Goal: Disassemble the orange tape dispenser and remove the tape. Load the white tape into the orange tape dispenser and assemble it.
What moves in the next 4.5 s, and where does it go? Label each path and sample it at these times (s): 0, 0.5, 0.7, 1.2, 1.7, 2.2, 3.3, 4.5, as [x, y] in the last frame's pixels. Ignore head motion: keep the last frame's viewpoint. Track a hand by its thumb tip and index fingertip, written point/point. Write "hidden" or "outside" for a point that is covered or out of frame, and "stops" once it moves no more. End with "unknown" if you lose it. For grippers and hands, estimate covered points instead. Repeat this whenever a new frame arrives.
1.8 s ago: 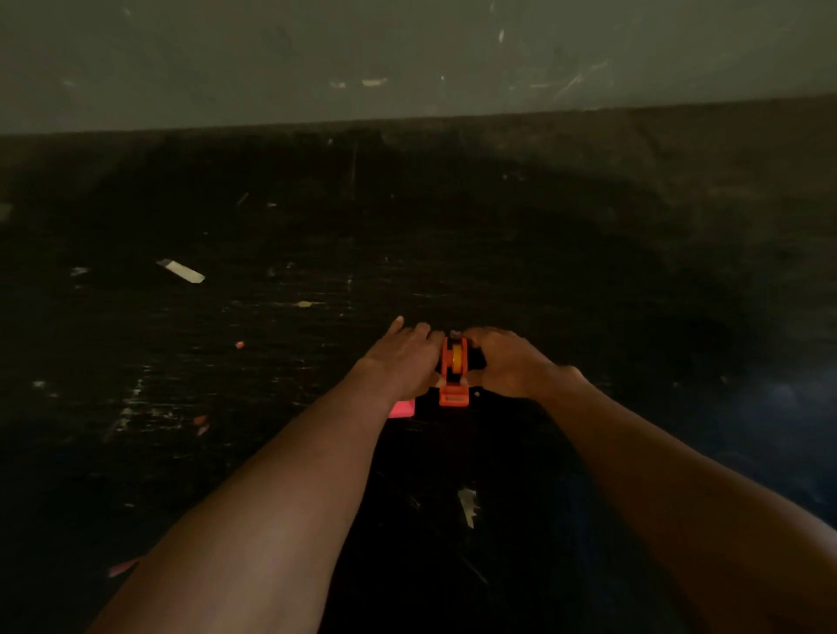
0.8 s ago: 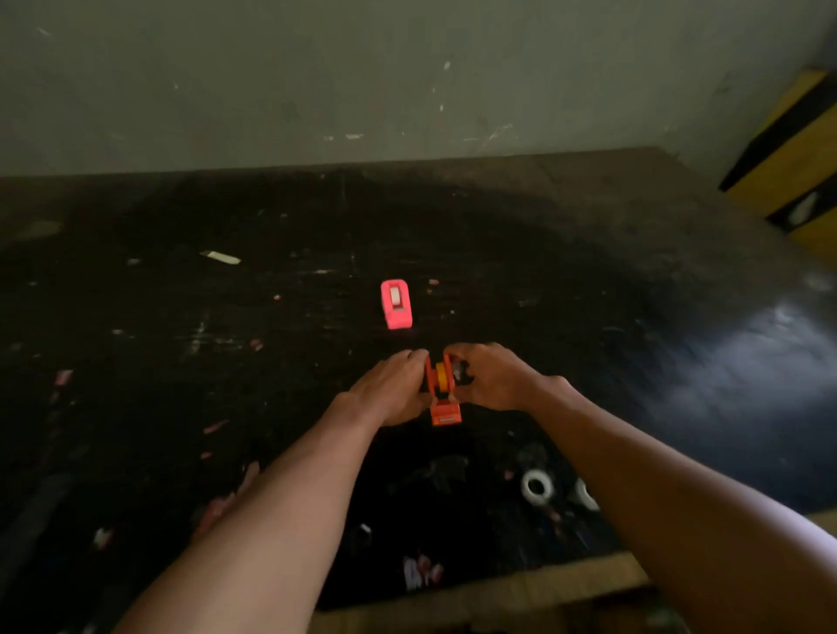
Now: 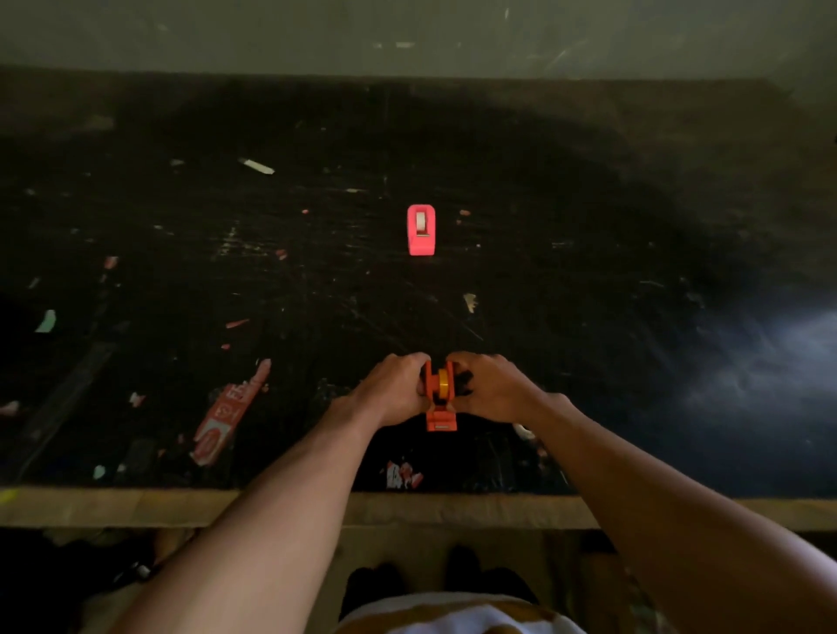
orange tape dispenser side cover: [430, 395] [410, 386] [391, 391] [368, 393] [373, 411] stops
yellow tape roll: [443, 383] [448, 366] [443, 376] [434, 382] [431, 384] [432, 383] [432, 351] [543, 419]
white tape roll: [524, 430] [524, 430] [524, 430] [524, 430] [524, 430] [524, 430] [524, 430] [594, 379]
left hand: [444, 402]/[441, 387] [424, 391]/[418, 361] [395, 400]/[397, 365] [347, 390]/[355, 329] [428, 400]/[431, 357] [431, 400]/[437, 376] [442, 365]/[442, 341] [531, 430]/[535, 401]
right hand: [448, 402]/[444, 378] [454, 386]/[449, 347] [447, 397]/[446, 353] [439, 404]/[443, 356] [440, 408]/[436, 376] [439, 409]/[436, 378] [508, 388]/[503, 347] [597, 391]/[582, 360]

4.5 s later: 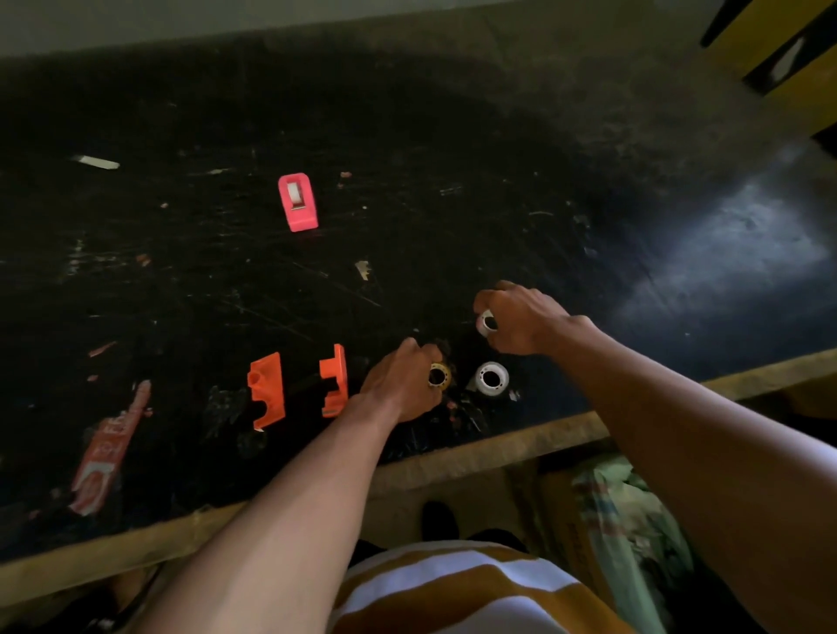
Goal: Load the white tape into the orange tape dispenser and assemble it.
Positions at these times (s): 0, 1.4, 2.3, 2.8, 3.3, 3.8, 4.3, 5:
orange tape dispenser half with hub and cutter: [336, 380] [336, 380] [336, 381] [341, 367] [339, 365] [331, 374] [314, 370] [312, 371]
yellow tape roll: [438, 375] [413, 392] stops
white tape roll: [487, 323] [295, 336] [278, 355] [313, 350] [317, 355] [307, 360] [287, 361] [292, 362]
left hand: [437, 388]/[439, 357] [297, 336]/[295, 314] [274, 356]/[283, 337] [307, 348]/[317, 330] [314, 356]/[323, 332] [310, 364]/[314, 336] [295, 367]/[293, 340] [299, 365]/[303, 341]
right hand: [491, 334]/[474, 306] [307, 354]/[306, 329] [335, 391]/[335, 337] [339, 378]/[333, 331] [334, 379]/[339, 335] [329, 384]/[330, 348] [312, 379]/[311, 351] [306, 384]/[299, 351]

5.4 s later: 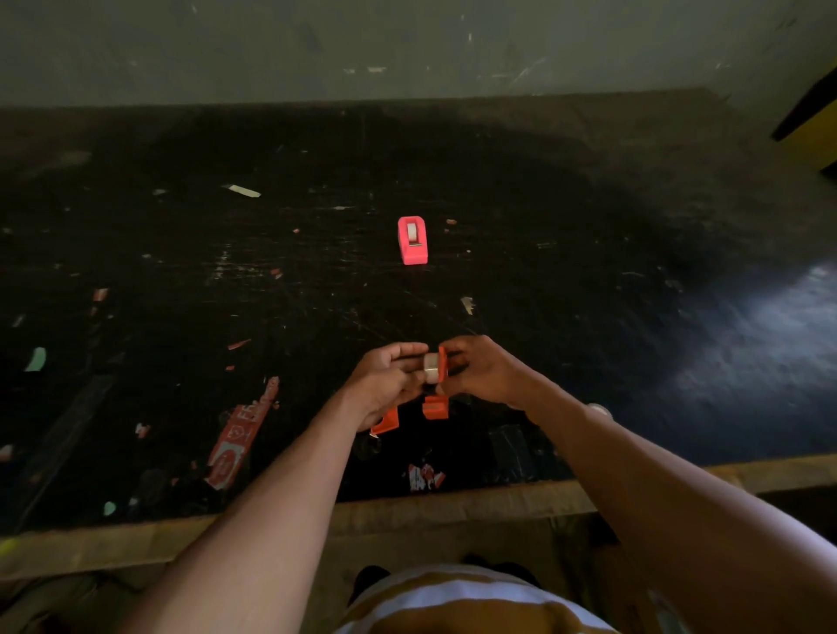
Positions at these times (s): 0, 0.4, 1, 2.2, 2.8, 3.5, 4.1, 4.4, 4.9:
orange tape dispenser half with hub and cutter: [439, 384] [440, 386] [459, 388] [457, 384] [456, 383] [446, 381] [396, 367] [363, 360] [330, 354]
orange tape dispenser side cover: [387, 420] [385, 401] [381, 359] [425, 384] [430, 382] [422, 383] [383, 365] [356, 357] [326, 349]
white tape roll: [432, 369] [434, 370] [451, 373] [449, 370] [449, 368] [436, 367] [394, 349] [364, 341] [335, 334]
left hand: [422, 378]/[429, 347] [380, 368]/[363, 354] [388, 383]/[369, 357] [421, 376]/[423, 351] [424, 377]/[427, 352] [420, 375]/[427, 356] [382, 362]/[378, 336] [357, 350]/[365, 331] [326, 368]/[326, 321]
right hand: [441, 396]/[432, 365] [446, 396]/[439, 354] [463, 401]/[452, 358] [462, 396]/[448, 350] [462, 393]/[444, 347] [450, 393]/[429, 352] [401, 374]/[403, 326] [373, 365]/[358, 334] [345, 362]/[334, 317]

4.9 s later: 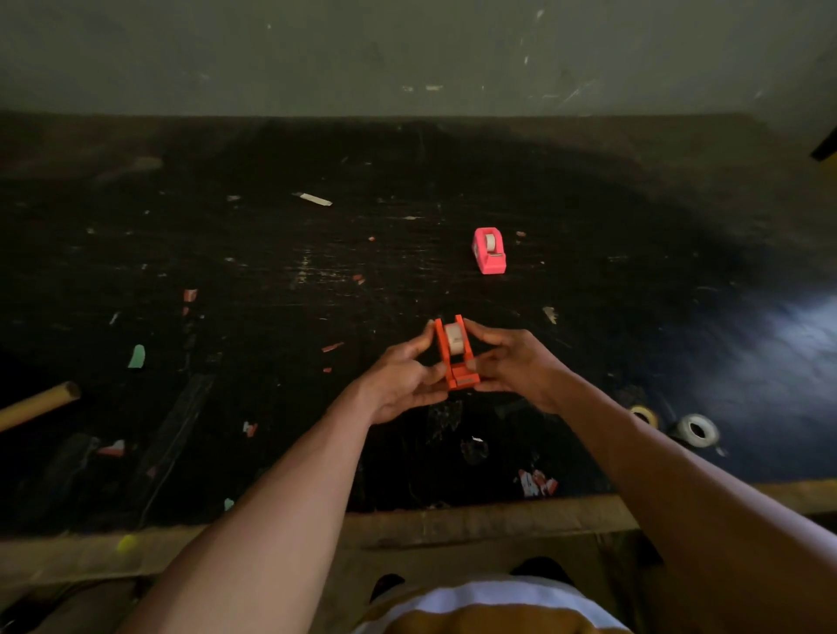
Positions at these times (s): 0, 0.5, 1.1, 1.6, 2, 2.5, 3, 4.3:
orange tape dispenser half with hub and cutter: [464, 357] [466, 357] [465, 360] [474, 364] [496, 352] [565, 296] [572, 262] [550, 235]
orange tape dispenser side cover: [445, 353] [447, 351] [445, 354] [455, 359] [478, 347] [546, 294] [558, 260] [537, 232]
white tape roll: [454, 339] [456, 338] [455, 340] [464, 345] [488, 335] [556, 282] [566, 250] [544, 226]
left hand: [444, 371]/[435, 326] [448, 374]/[443, 324] [447, 376]/[442, 326] [458, 381]/[447, 329] [482, 366]/[467, 321] [549, 319]/[528, 283] [558, 275]/[553, 263] [535, 241]/[527, 226]
right hand: [471, 366]/[457, 321] [475, 369]/[460, 326] [472, 370]/[459, 327] [476, 377]/[467, 332] [497, 365]/[486, 323] [559, 310]/[548, 277] [565, 274]/[559, 252] [549, 241]/[546, 216]

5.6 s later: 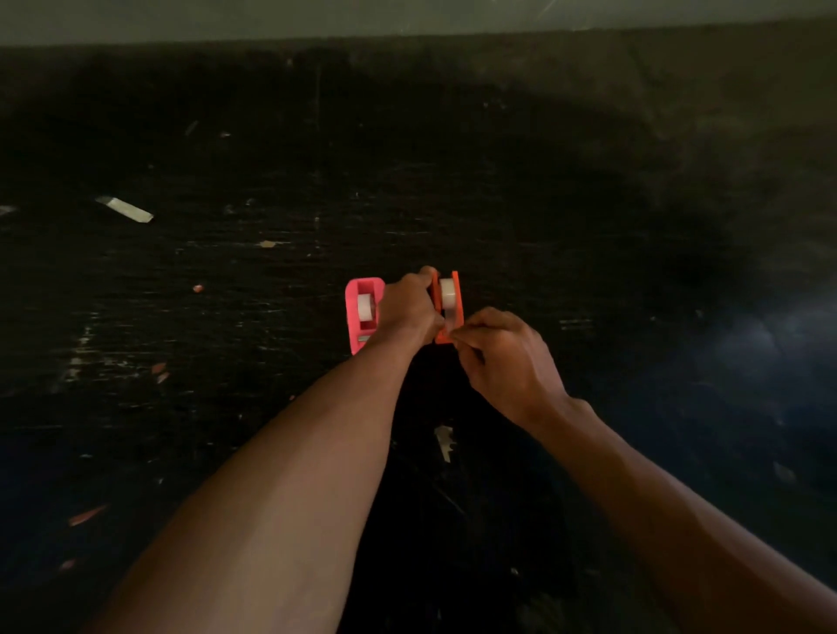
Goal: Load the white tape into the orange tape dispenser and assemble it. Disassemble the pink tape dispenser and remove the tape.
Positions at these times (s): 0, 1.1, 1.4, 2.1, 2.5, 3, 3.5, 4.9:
pink tape dispenser: [364, 314] [364, 314] [364, 314] [364, 314] [364, 314] [364, 314] [369, 320] outside
white tape roll: [365, 307] [365, 307] [365, 307] [365, 307] [365, 307] [365, 307] [368, 309] outside
left hand: [448, 316]/[430, 267] [438, 313]/[430, 266] [436, 314]/[430, 265] [436, 311]/[424, 257] [356, 270]/[355, 210] [338, 320]/[323, 277] [350, 322]/[355, 296] outside
right hand: [459, 345]/[447, 344] [442, 370]/[447, 346] [463, 356]/[455, 351] [459, 341]/[453, 346] [472, 313]/[480, 287] [383, 318]/[388, 287] [376, 321]/[377, 297] outside

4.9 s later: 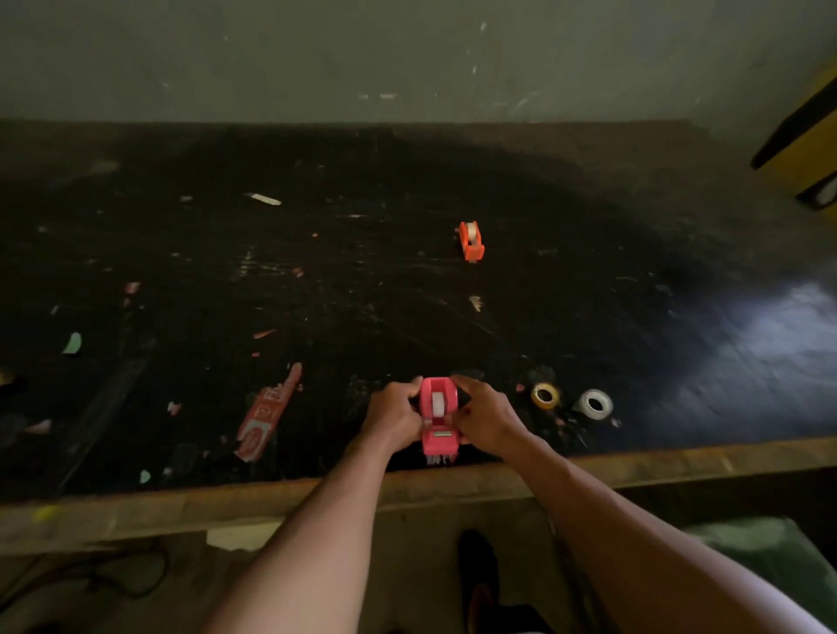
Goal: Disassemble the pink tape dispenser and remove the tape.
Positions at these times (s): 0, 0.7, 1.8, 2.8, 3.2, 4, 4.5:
pink tape dispenser: [439, 416] [421, 389] [420, 390] [419, 396] [425, 392] stops
white tape roll: [439, 404] [419, 382] [422, 381] [421, 376] [427, 392] [493, 395] [487, 394]
small gray tape spool: hidden hidden hidden [407, 378] [414, 392] [466, 364] [474, 364]
left hand: [421, 402]/[419, 378] [406, 390]/[396, 360] [398, 370]/[402, 384] [413, 385]/[412, 365] [423, 397]/[422, 383] [459, 367]/[464, 353] [471, 365]/[472, 352]
right hand: [446, 412]/[446, 381] [425, 388]/[429, 353] [421, 389]/[410, 372] [427, 384]/[412, 369] [437, 401]/[416, 391] [493, 403]/[495, 391] [489, 403]/[490, 391]

